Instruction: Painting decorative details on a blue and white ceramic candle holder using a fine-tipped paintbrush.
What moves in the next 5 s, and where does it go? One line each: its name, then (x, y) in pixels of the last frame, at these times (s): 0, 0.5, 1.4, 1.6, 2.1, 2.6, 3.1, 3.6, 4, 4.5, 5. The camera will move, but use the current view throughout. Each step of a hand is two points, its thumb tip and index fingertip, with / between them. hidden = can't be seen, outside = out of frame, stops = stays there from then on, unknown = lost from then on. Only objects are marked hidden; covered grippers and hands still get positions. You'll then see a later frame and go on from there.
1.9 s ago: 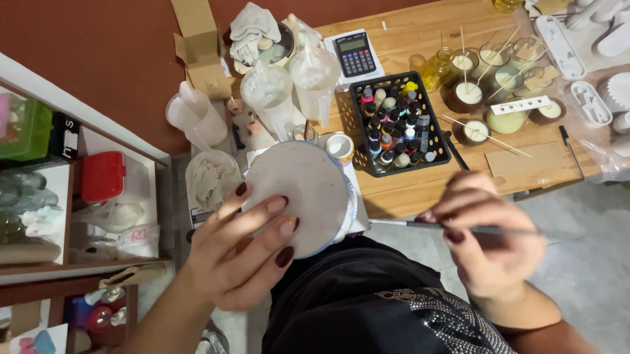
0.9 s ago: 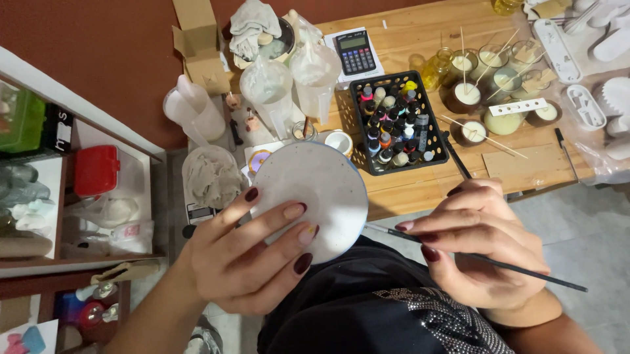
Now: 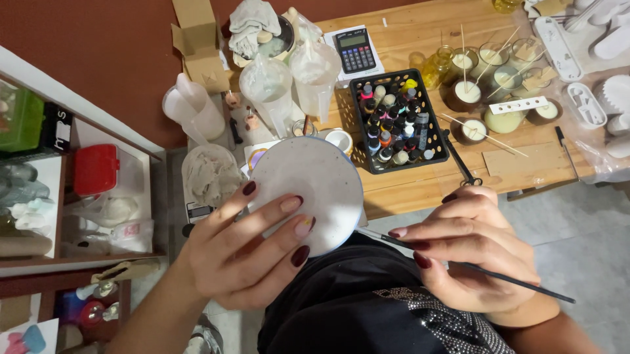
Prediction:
blue and white ceramic candle holder: (305, 196) (304, 192) (311, 178) (310, 177) (316, 181) (329, 186) (329, 191) (328, 191) (341, 229) (344, 237) (345, 238)
thin black paintbrush: (466, 265) (465, 255) (452, 227) (456, 219) (489, 228) (376, 232) (380, 203) (544, 173) (542, 199) (502, 209) (498, 214)
left hand: (298, 243)/(292, 251) (299, 240)/(289, 246) (315, 220)/(273, 158) (315, 219)/(272, 158) (308, 216)/(270, 160) (327, 213)/(299, 177) (325, 215)/(295, 178) (315, 216)/(290, 176) (312, 229)/(317, 187) (321, 238)/(326, 195) (323, 239)/(328, 196)
right hand: (417, 249)/(427, 247) (423, 235)/(431, 235) (415, 216)/(427, 216) (420, 207)/(429, 206) (472, 218)/(479, 209) (358, 271)/(362, 232) (361, 250)/(368, 203) (516, 174)/(509, 168) (497, 212)/(497, 206) (446, 229)/(447, 220) (441, 228)/(438, 226)

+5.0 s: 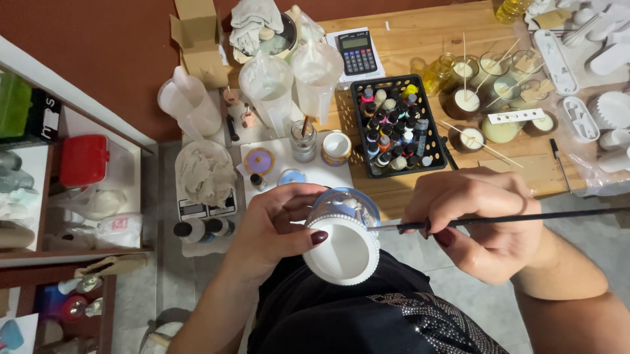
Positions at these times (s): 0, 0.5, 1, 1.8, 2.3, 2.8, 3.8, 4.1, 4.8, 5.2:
blue and white ceramic candle holder: (343, 237) (345, 239) (345, 239) (343, 239) (342, 237) (340, 234) (342, 231) (339, 218) (325, 184) (314, 175)
thin black paintbrush: (500, 218) (497, 218) (500, 218) (502, 224) (505, 234) (502, 245) (494, 260) (513, 247) (544, 191) (520, 184)
left hand: (321, 238)/(327, 194) (320, 240)/(328, 197) (319, 241)/(328, 197) (319, 241)/(326, 196) (320, 237)/(325, 194) (318, 231)/(322, 193) (319, 225)/(324, 191) (310, 210)/(321, 189) (287, 179)/(318, 171) (285, 182)/(297, 173)
right hand: (442, 230)/(439, 228) (438, 228)/(436, 225) (441, 229)/(438, 227) (446, 237)/(444, 233) (450, 247)/(447, 243) (447, 250)/(446, 244) (443, 263)/(436, 259) (474, 253)/(477, 248) (566, 208)/(545, 203) (524, 192)/(524, 192)

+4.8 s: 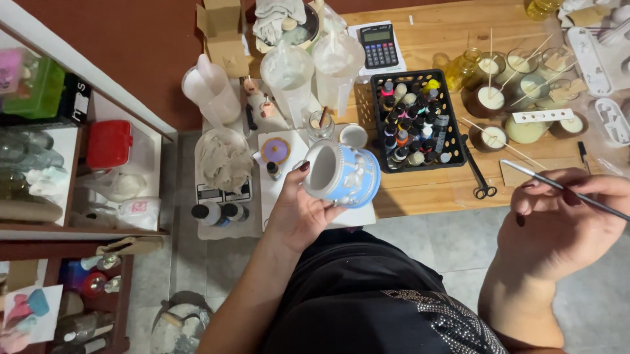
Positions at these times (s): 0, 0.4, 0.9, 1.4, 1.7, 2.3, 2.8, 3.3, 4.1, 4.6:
blue and white ceramic candle holder: (341, 174) (330, 164) (250, 167) (306, 188) (270, 221) (291, 235) (293, 233) (292, 228) (295, 217) (295, 217)
thin black paintbrush: (569, 192) (543, 183) (541, 176) (504, 193) (436, 211) (419, 215) (416, 220) (418, 225) (425, 225) (429, 222)
left hand: (303, 167)/(334, 161) (301, 170)/(313, 162) (235, 179)/(239, 172) (286, 201)/(288, 198) (254, 229)/(253, 219) (281, 234)/(276, 230) (284, 233)/(269, 227) (285, 221)/(269, 217) (309, 199)/(311, 183) (316, 209)/(308, 173)
right hand: (592, 210)/(569, 204) (548, 192)/(547, 192) (555, 196)/(550, 193) (489, 194)/(490, 187) (420, 210)/(415, 208) (405, 215)/(402, 211) (401, 221)/(397, 218) (403, 227)/(398, 223) (408, 227)/(403, 222) (415, 223)/(411, 219)

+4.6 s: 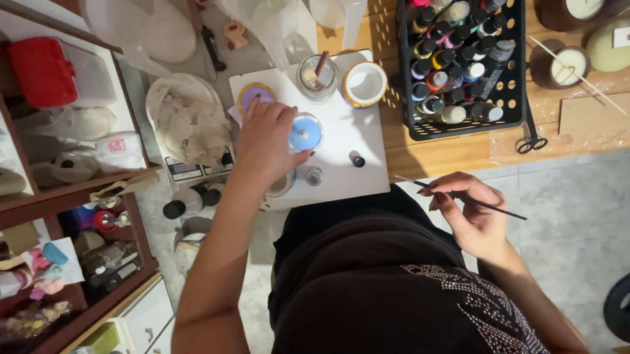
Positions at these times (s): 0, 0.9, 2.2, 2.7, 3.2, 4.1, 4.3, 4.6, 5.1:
thin black paintbrush: (461, 198) outside (214, 102) (232, 107) (225, 108) (215, 109) (217, 104) (217, 111) (541, 220)
crumpled beige rag: (192, 126) (192, 126) (212, 136) (184, 140) (223, 127) (215, 141) (217, 135) (201, 134) (178, 132)
left hand: (308, 162)/(294, 113) (406, 253)/outside (218, 126)/(208, 129) (178, 143)/(157, 121) (211, 133)/(200, 130) (219, 118)/(197, 111) (219, 118)/(204, 116) (195, 130)/(186, 124) (349, 227)/outside
right hand: (441, 195)/(436, 190) outside (219, 129)/(200, 110) (228, 122)/(205, 100) (209, 130)/(180, 123) (213, 121)/(210, 113) (215, 119)/(214, 111) (212, 120)/(209, 111) (431, 217)/(473, 190)

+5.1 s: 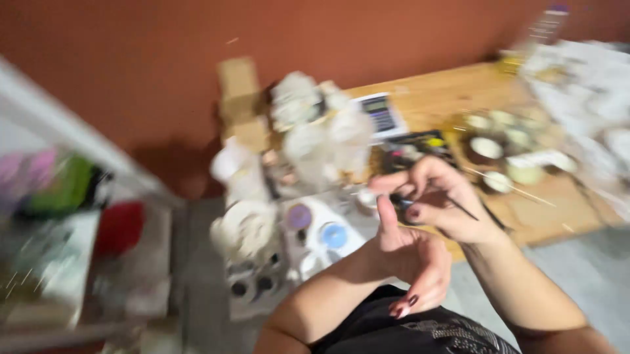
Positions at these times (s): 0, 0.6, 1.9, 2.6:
thin black paintbrush: (451, 199) (542, 201) (466, 205) (314, 232)
left hand: (372, 201)/(410, 297) (493, 207)/(496, 330) (279, 294)/(289, 299) (303, 288)/(304, 271)
right hand: (409, 211)/(421, 193) (496, 186)/(518, 204) (437, 203)/(467, 219) (333, 245)/(326, 241)

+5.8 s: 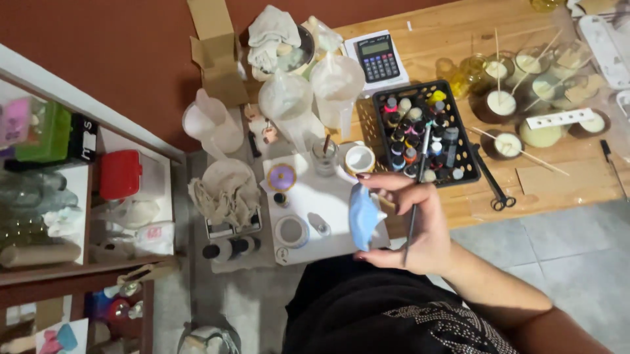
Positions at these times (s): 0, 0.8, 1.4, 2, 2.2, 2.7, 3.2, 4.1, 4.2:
thin black paintbrush: (419, 187) (434, 206) (344, 233) (352, 232) (416, 212) (397, 295) (402, 302) (408, 295) (405, 304)
blue ceramic lid with white rim: (363, 217) (291, 256) (284, 267) (284, 266) (292, 251) (332, 258) (340, 266) stops
left hand: (263, 346)/(266, 337) (259, 252)/(289, 221) (260, 267)/(283, 237) (260, 266)/(287, 239) (268, 256)/(296, 224) (307, 255)/(346, 222) (312, 261)/(355, 227) (313, 262)/(359, 230) (314, 261)/(359, 231)
right hand: (370, 255)/(403, 204) (423, 208)/(413, 208) (336, 236)/(336, 235) (347, 232)/(346, 231) (403, 215)/(399, 210) (378, 281)/(383, 282) (383, 282)/(385, 284) stops

